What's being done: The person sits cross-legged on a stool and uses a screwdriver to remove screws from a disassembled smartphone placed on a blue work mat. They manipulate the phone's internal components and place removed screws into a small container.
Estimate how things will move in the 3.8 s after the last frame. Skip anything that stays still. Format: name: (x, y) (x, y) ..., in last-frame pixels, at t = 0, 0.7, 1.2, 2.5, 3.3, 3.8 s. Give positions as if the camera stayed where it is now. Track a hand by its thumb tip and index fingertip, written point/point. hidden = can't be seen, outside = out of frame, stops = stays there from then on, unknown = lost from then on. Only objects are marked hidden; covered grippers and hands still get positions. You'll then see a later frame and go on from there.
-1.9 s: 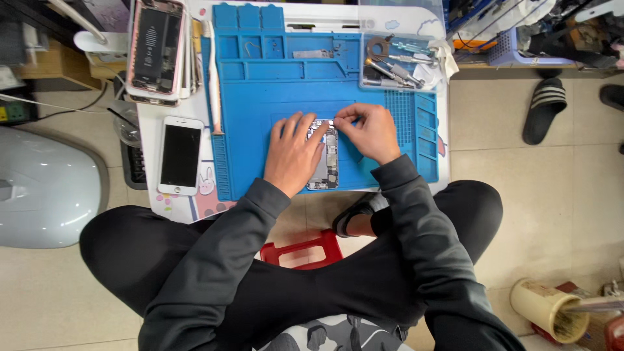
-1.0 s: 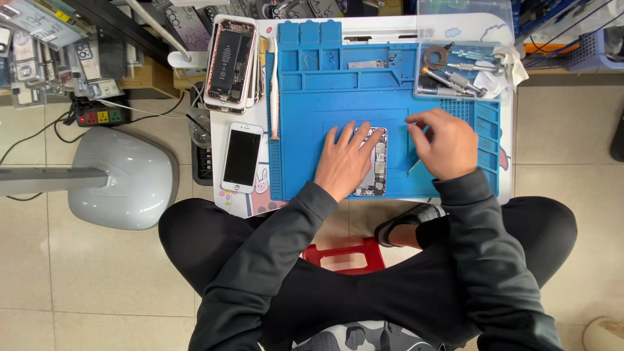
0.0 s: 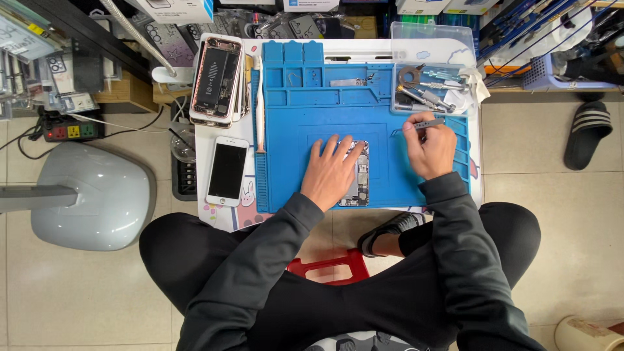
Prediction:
curved metal tweezers: (419, 126) (430, 107) (432, 112) (499, 84) (429, 141) (393, 145)
right hand: (407, 123)/(408, 127) (427, 107)/(430, 103) (425, 101)/(420, 103) (491, 80)/(489, 101) (414, 154)/(411, 146) (381, 142)/(379, 139)

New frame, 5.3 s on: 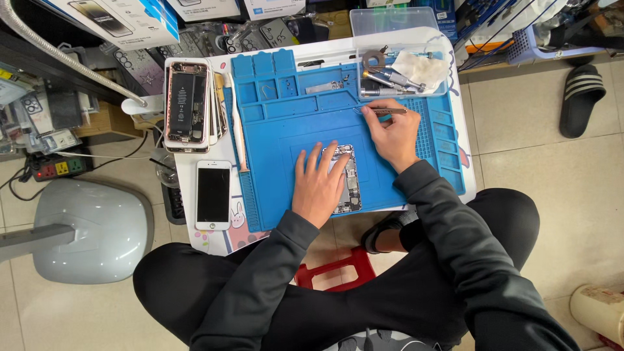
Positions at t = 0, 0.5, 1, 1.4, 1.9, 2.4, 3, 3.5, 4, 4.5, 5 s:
curved metal tweezers: (382, 111) (380, 113) (379, 114) (381, 114) (381, 115) (380, 116) (386, 120) (391, 145) (387, 150) stops
right hand: (366, 107)/(367, 106) (365, 109)/(367, 110) (364, 108)/(364, 111) (368, 109)/(366, 112) (364, 111)/(365, 114) (364, 112)/(365, 114) (365, 118)/(366, 121) (372, 141)/(372, 144) (368, 146)/(367, 149) stops

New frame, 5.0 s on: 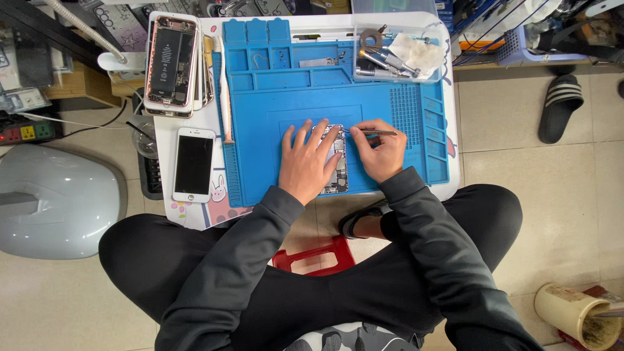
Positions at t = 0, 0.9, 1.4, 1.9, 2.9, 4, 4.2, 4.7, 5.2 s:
curved metal tweezers: (374, 133) (383, 125) (382, 130) (390, 114) stops
silver precision screwdriver: (395, 61) (395, 61) (395, 61) (401, 63) (383, 113) (364, 118) stops
right hand: (356, 126)/(355, 128) (364, 116)/(367, 117) (400, 113)/(391, 109) (402, 70)/(406, 69) (369, 116)/(374, 111) (351, 121)/(353, 117) stops

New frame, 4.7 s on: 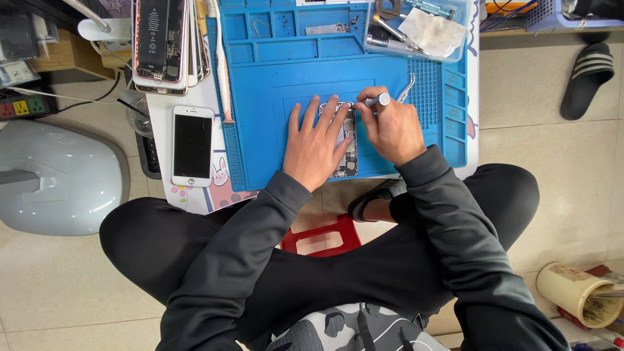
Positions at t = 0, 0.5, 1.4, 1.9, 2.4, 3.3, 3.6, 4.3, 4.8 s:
silver precision screwdriver: (372, 101) (375, 99) (368, 95) (362, 92) (365, 96) (382, 91) (382, 100) (387, 90) (390, 82)
right hand: (360, 104)/(363, 99) (363, 102)/(365, 97) (354, 101)/(362, 76) (362, 80)/(359, 79) (357, 89)/(356, 87) (362, 89)/(367, 75) (365, 92)/(363, 95) (377, 82)/(369, 90) (373, 80)/(377, 78)

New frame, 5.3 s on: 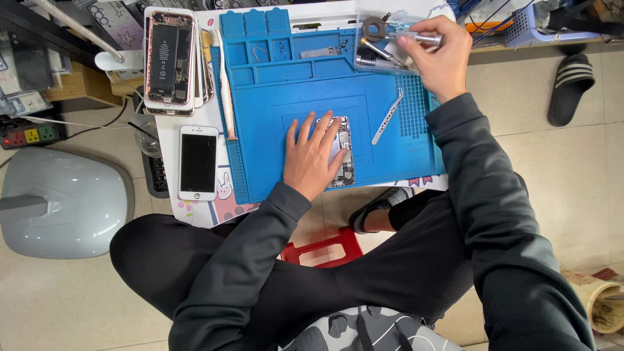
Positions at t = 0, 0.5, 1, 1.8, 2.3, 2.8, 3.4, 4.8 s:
curved metal tweezers: (387, 117) (387, 117) (380, 117) (407, 97) (380, 109) (364, 114) (373, 111) (381, 113)
silver precision screwdriver: (415, 38) (397, 51) stops
left hand: (347, 149)/(339, 120) (347, 148)/(340, 119) (348, 147)/(341, 119) (347, 147)/(340, 120) (346, 148)/(341, 121) (346, 148)/(340, 121) (346, 148)/(340, 121) (331, 128)/(331, 128)
right hand: (400, 34)/(409, 29) (415, 63)/(412, 61) (396, 112)/(396, 107) (382, 102)/(386, 96) (362, 117)/(361, 115) (359, 118)/(357, 115) (363, 114)/(361, 115) (389, 99)/(382, 106)

